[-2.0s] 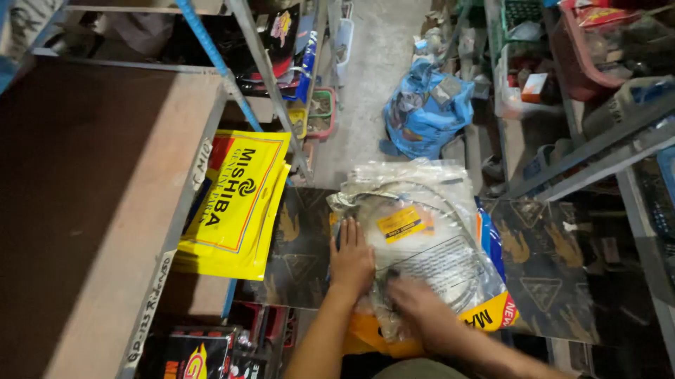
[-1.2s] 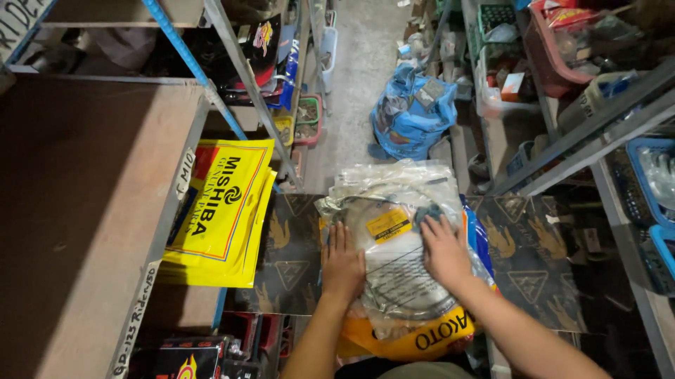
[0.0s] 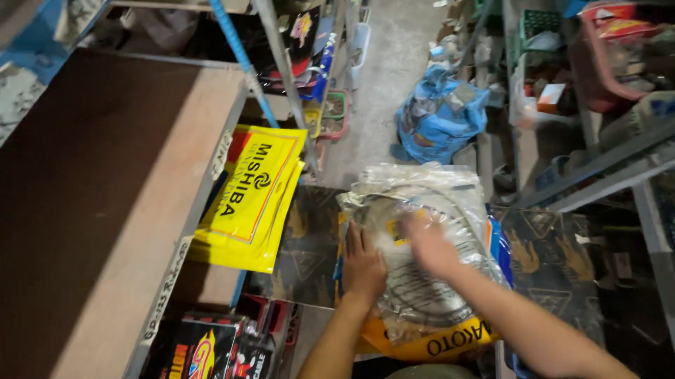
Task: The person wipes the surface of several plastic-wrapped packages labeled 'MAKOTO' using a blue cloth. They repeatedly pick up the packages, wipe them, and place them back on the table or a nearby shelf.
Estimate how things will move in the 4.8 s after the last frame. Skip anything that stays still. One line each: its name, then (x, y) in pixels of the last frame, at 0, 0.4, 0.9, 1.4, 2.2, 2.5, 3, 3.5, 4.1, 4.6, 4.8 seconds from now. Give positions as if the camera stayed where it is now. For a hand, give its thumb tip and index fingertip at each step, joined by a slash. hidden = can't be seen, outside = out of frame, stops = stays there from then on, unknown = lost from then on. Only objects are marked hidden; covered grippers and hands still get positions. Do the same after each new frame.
blue cloth: (404, 216) (380, 206) (423, 206) (425, 187) (406, 199) (390, 227) (387, 232) (383, 240) (436, 212) (449, 220) (397, 287)
left hand: (381, 253)/(364, 228) (381, 253)/(363, 228) (380, 249)/(366, 225) (376, 251)/(362, 229) (372, 250)/(357, 229) stops
right hand: (409, 240)/(401, 218) (387, 221)/(378, 205) (431, 225)/(421, 200) (419, 212)/(422, 181) (408, 223)/(401, 206) (399, 246)/(387, 230) (391, 258)/(379, 235) (382, 270)/(374, 244) (431, 238)/(429, 214) (440, 246)/(442, 219) (411, 320)/(400, 292)

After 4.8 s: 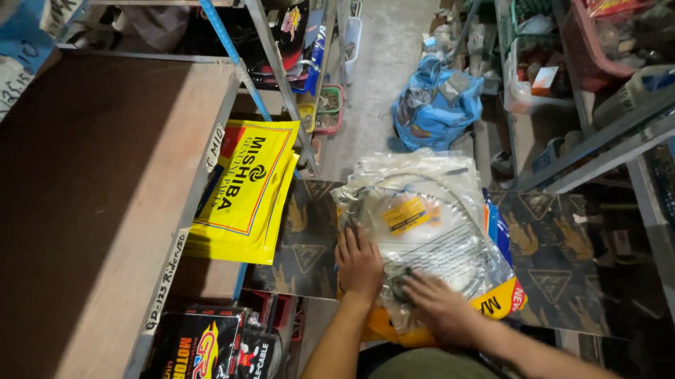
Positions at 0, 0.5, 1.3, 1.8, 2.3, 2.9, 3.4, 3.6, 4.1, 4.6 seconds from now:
blue cloth: (402, 282) (431, 249) (417, 245) (409, 250) (390, 246) (408, 191) (433, 168) (377, 209) (399, 239) (414, 174)
left hand: (375, 245)/(357, 226) (371, 245)/(359, 228) (371, 247)/(357, 228) (372, 248)/(356, 228) (372, 247)/(355, 228) (371, 246)/(358, 227) (376, 249)/(359, 229) (373, 249)/(363, 224) (371, 244)/(344, 229) (369, 246)/(350, 236)
right hand: (418, 314)/(405, 287) (434, 268)/(429, 245) (420, 268)/(411, 244) (413, 270)/(401, 248) (394, 274)/(380, 249) (414, 214)/(403, 189) (429, 189)/(431, 168) (380, 241)/(373, 216) (405, 268)/(387, 242) (413, 189)/(411, 176)

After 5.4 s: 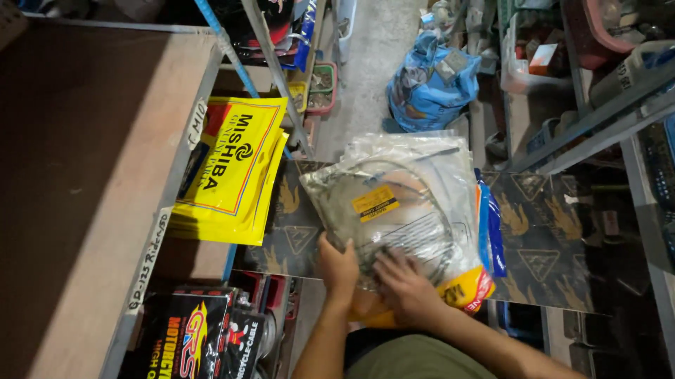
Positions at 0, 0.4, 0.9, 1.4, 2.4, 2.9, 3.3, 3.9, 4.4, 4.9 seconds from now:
blue cloth: (382, 258) (418, 231) (429, 219) (412, 212) (430, 270) stops
clear MAKOTO cable package with yellow label: (392, 240) (383, 239) (390, 238) (392, 236) (269, 201) (188, 167) (191, 140) (171, 120) (170, 111) (174, 131)
left hand: (350, 243)/(327, 233) (352, 238)/(330, 227) (344, 245)/(334, 235) (346, 242)/(335, 229) (212, 289)/(182, 249) (255, 254)/(178, 256) (303, 240)/(267, 208) (246, 195)/(214, 164) (237, 191)/(200, 160) (265, 199)/(219, 177)
right hand: (386, 294)/(376, 265) (410, 254)/(411, 256) (419, 245)/(419, 220) (405, 242)/(396, 216) (373, 130)/(367, 117) (339, 167)/(302, 94) (336, 148)/(299, 110) (292, 105)/(242, 80) (276, 102)/(230, 78) (290, 124)/(254, 95)

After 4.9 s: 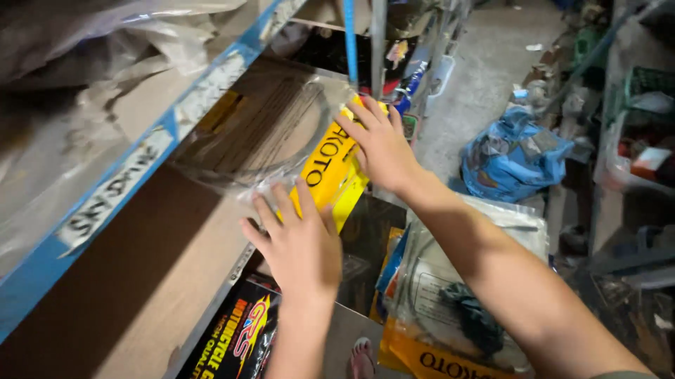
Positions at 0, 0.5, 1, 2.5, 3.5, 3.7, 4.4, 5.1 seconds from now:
blue cloth: (471, 316) (449, 268) (460, 209) (420, 264) (410, 259) (454, 280) (444, 264) (444, 191)
clear MAKOTO cable package with yellow label: (269, 135) (246, 119) stops
clear MAKOTO cable package with orange label: (464, 295) (464, 295) (466, 251) (473, 260) (461, 260) (457, 252) (458, 245) (444, 250)
left hand: (328, 207)/(298, 179) (413, 269)/(392, 242) (404, 275)/(386, 259) (384, 267)/(383, 265) (387, 265)/(385, 253) (386, 262)/(381, 253) (394, 258)/(382, 242) (390, 268)/(384, 251)
right hand: (360, 148)/(337, 118) (444, 296)/(453, 266) (444, 235)/(443, 210) (416, 288)/(404, 271) (406, 281)/(399, 260) (446, 302)/(439, 277) (429, 294)/(430, 264) (437, 189)/(436, 198)

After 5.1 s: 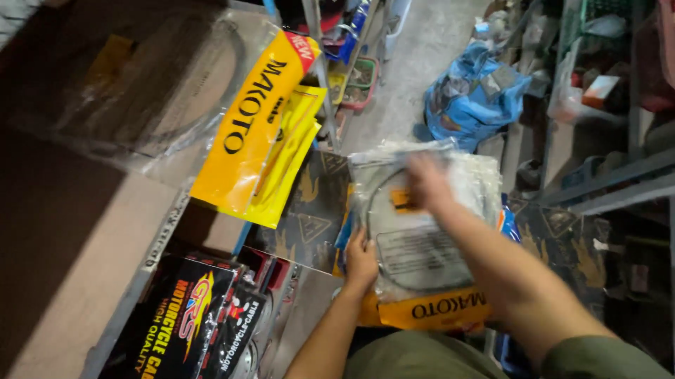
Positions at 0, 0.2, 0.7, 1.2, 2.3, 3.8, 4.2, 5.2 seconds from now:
blue cloth: (424, 163) (430, 167) (446, 164) (450, 164) (412, 202) (405, 227) (467, 228) (477, 209)
right hand: (418, 159)/(417, 169) (417, 180)/(422, 159) (426, 173)/(427, 154) (431, 171)/(438, 154) (399, 223)/(396, 208) (392, 249)/(390, 227) (463, 264)/(467, 242) (463, 235)/(471, 216)

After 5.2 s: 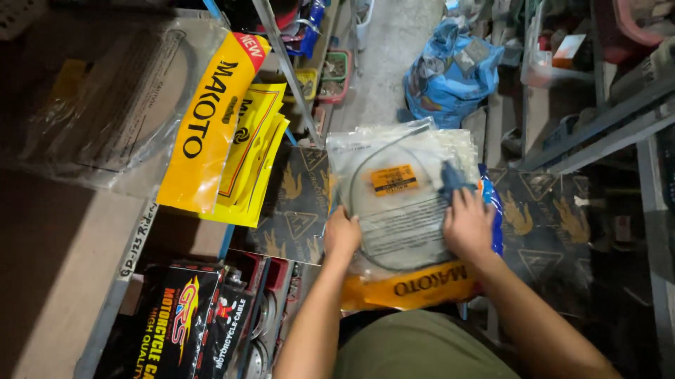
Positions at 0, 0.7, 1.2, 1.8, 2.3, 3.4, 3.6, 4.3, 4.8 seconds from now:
blue cloth: (455, 181) (431, 199) (428, 209) (419, 233) hidden hidden hidden hidden hidden
clear MAKOTO cable package with orange label: (401, 214) (392, 216) (381, 186) (243, 145) (226, 119) (184, 103) (177, 93) (164, 101) (144, 104)
left hand: (355, 219)/(348, 217) (352, 232)/(333, 236) (321, 252)/(309, 239) (242, 272)/(177, 253) (224, 215)/(161, 223) (220, 182)/(188, 157) (212, 181)/(201, 173) (209, 172)/(203, 163) (365, 208)/(348, 186)
right hand: (448, 210)/(453, 190) (441, 216)/(443, 205) (440, 210)/(445, 188) (277, 57)/(274, 49) (324, 145)/(307, 114) (249, 87)/(229, 69) (257, 80)/(228, 61) (266, 93)/(228, 74) (395, 191)/(387, 173)

